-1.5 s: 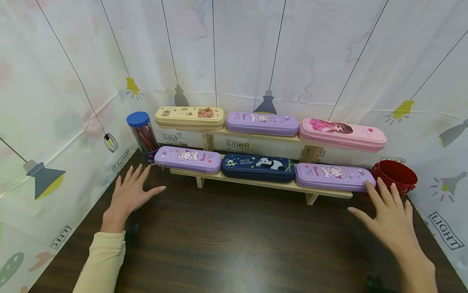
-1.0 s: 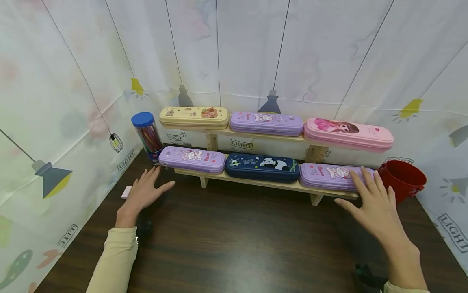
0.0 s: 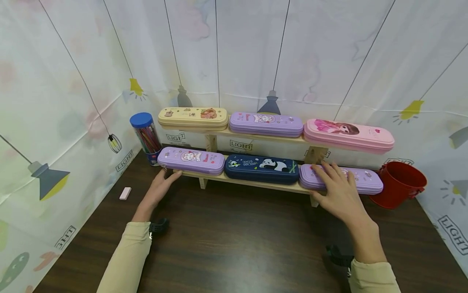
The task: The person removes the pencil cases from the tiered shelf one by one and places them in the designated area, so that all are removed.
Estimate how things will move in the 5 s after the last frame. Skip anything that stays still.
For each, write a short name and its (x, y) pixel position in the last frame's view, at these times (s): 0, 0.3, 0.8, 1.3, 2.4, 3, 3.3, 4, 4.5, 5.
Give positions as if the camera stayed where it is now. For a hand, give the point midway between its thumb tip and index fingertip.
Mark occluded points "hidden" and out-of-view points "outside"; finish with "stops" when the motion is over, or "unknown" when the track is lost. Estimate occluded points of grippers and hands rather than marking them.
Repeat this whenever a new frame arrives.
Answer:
purple cartoon pencil case: (341, 178) (341, 178) (347, 188) (364, 205) (430, 247) (449, 264) (449, 267) stops
right hand: (316, 178) (319, 178) (322, 182) (336, 191) (405, 217) (428, 233) (431, 239) (406, 216) (365, 195) (321, 179)

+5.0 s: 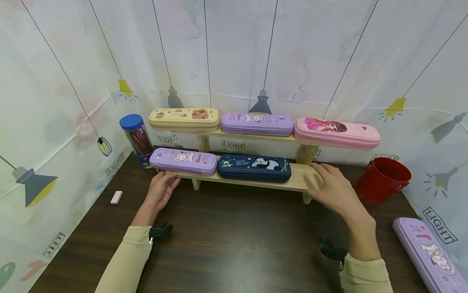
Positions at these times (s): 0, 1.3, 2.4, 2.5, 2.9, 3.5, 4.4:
navy panda pencil case: (254, 167) (254, 167) (273, 174) (275, 175) (294, 183) (310, 195) (368, 221)
right hand: (312, 176) (255, 168) (270, 175) (271, 176) (289, 181) (306, 190) (363, 202)

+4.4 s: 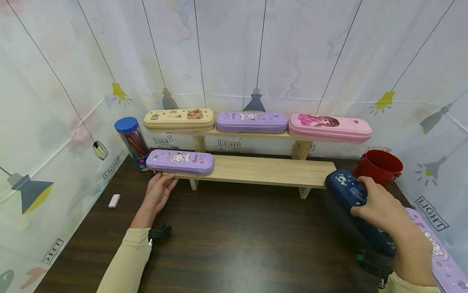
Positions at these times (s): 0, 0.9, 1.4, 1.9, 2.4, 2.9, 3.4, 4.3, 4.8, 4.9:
navy panda pencil case: (362, 212) hidden hidden (394, 244) stops

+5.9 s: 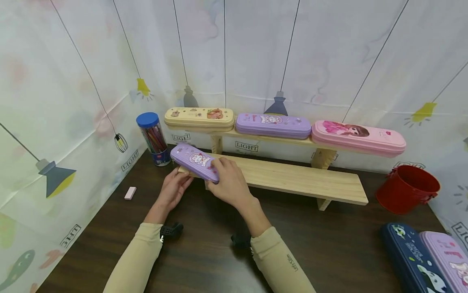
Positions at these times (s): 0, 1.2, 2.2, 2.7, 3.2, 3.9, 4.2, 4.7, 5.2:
purple cartoon pencil case: (199, 164) (229, 178) (268, 186) (300, 192) (336, 198) (368, 221) (384, 236) (382, 254) (377, 265)
right hand: (219, 172) (248, 183) (286, 193) (316, 201) (349, 209) (377, 233) (392, 246) (389, 265) (379, 271)

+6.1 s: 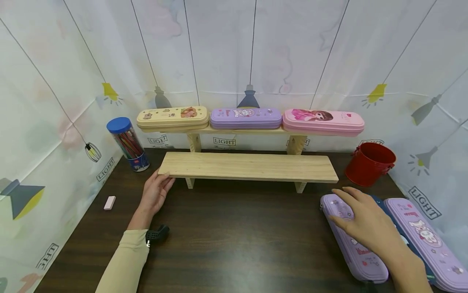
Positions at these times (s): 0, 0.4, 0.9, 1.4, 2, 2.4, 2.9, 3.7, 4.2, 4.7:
pink princess pencil case: (323, 120) (323, 120) (323, 120) (323, 120) (324, 121) (325, 124) (326, 135) (321, 166) (313, 193) (302, 212)
right hand: (336, 204) (328, 177) (328, 147) (329, 127) (321, 124) (323, 126) (325, 137) (317, 167) (311, 189) (300, 205)

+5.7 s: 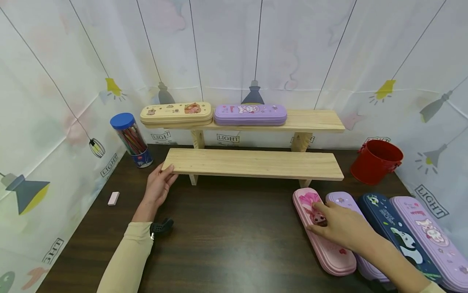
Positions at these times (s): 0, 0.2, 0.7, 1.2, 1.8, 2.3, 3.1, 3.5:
pink princess pencil case: (322, 230) (326, 232) (331, 237) stops
right hand: (315, 217) (318, 219) (325, 222) (321, 207) (300, 154) (273, 126) (257, 124) (257, 121)

